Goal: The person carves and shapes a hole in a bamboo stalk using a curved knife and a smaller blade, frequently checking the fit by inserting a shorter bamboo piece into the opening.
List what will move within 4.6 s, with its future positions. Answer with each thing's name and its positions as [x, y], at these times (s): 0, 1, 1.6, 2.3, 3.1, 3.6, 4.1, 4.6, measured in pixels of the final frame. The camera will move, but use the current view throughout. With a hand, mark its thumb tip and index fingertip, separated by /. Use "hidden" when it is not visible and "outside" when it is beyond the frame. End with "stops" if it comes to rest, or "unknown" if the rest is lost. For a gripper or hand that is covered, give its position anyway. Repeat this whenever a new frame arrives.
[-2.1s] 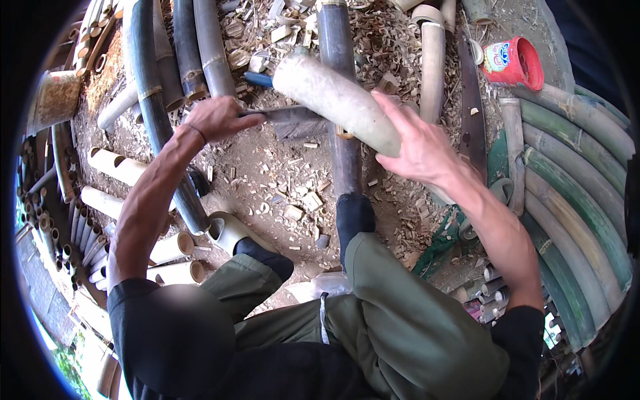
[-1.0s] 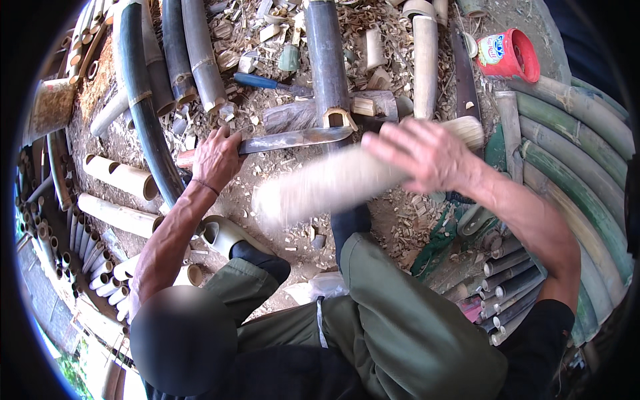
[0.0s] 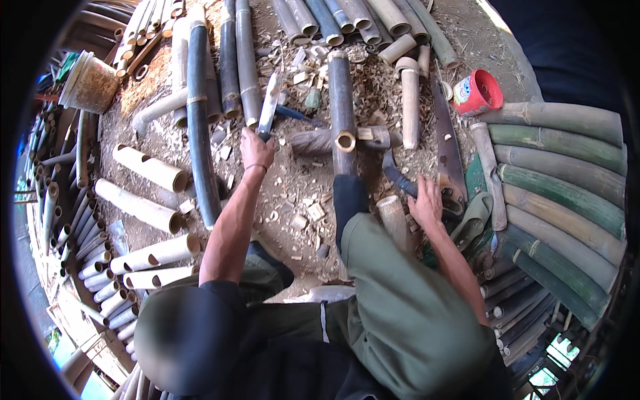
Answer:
curved carving knife with dark handle: [400, 181] [393, 180] [374, 184] [366, 186] [318, 170] [338, 187] [357, 203] [325, 198]
left hand: [269, 140]/[251, 133] [364, 158]/[385, 159] [365, 163]/[368, 172] [366, 216]/[358, 188] [316, 167]/[307, 169] [328, 133]/[322, 131] [349, 220]/[342, 198] [307, 200]/[311, 189]
right hand: [412, 197]/[419, 180] [391, 176]/[386, 165] [374, 173]/[369, 160] [358, 161]/[357, 171] [330, 146]/[321, 156] [353, 144]/[341, 140] [353, 175]/[347, 185] [337, 175]/[329, 181]

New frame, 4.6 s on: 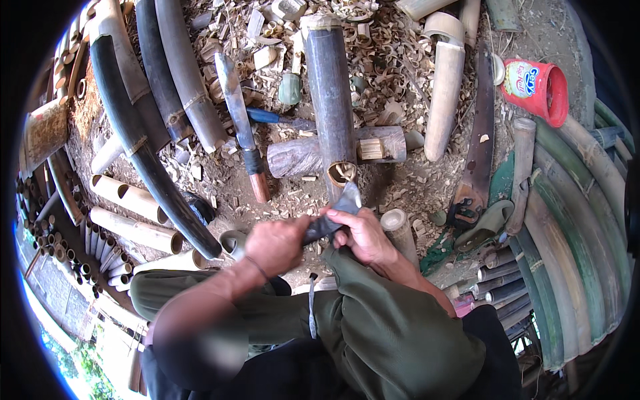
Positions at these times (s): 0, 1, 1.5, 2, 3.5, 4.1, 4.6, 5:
curved carving knife with dark handle: [320, 227] [311, 139] [385, 220] [384, 180] [351, 215] [352, 225] [361, 219] [377, 204]
left hand: [299, 243]/[302, 225] [333, 174]/[319, 167] [384, 226]/[364, 217] [350, 173]/[366, 177] [347, 198]/[345, 205] [351, 206]/[363, 205] [357, 197]/[367, 213] [370, 187]/[373, 198]
right hand: [333, 208]/[323, 213] [366, 165]/[341, 165] [379, 225]/[379, 207] [373, 192]/[370, 189] [345, 227]/[350, 201] [353, 237]/[357, 214] [364, 231]/[366, 209] [373, 215]/[375, 189]

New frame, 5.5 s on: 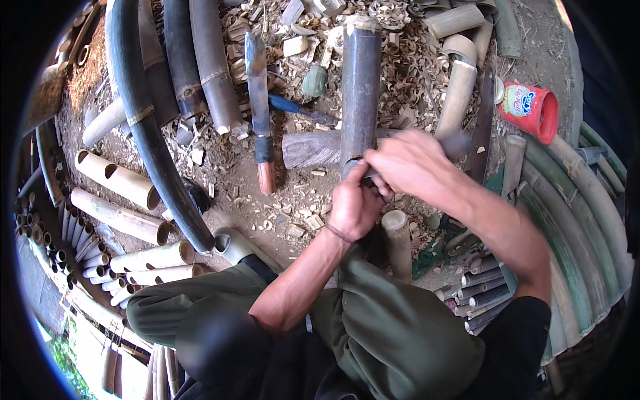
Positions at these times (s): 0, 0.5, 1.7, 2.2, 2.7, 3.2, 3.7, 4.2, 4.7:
curved carving knife with dark handle: [395, 162] [397, 146] hidden [321, 218] [349, 214] [333, 225] [319, 217] [346, 217] [340, 166]
left hand: [365, 163]/[383, 169] [348, 165]/[377, 162] [372, 166]/[359, 172] [300, 237]/[301, 218] [325, 237]/[326, 213] [304, 231]/[306, 221] [301, 234]/[302, 221] [349, 246]/[338, 227] [335, 160]/[325, 162]
right hand: [383, 179]/[385, 174] [374, 178]/[380, 177] [385, 167]/[370, 164] [339, 206]/[328, 208] [353, 193]/[343, 199] [349, 216]/[339, 211] [344, 204]/[331, 206] [345, 200]/[343, 204] [372, 167]/[360, 163]

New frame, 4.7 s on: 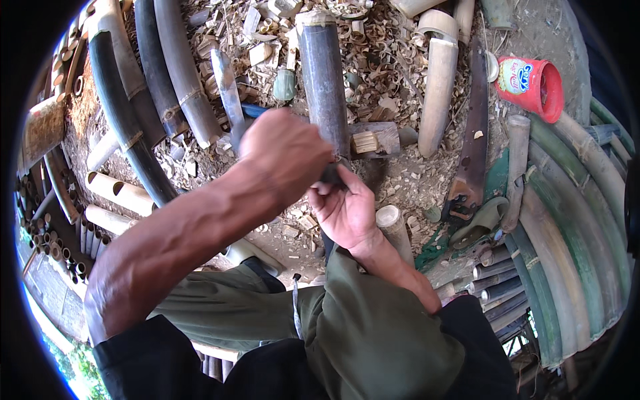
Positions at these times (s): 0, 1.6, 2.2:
curved carving knife with dark handle: [310, 168] [348, 207] [366, 130]
left hand: [303, 163]/[293, 166] [344, 205]/[341, 200] [323, 164]/[355, 184]
right hand: [347, 164]/[332, 162] [346, 219]/[347, 197] [344, 160]/[344, 152]

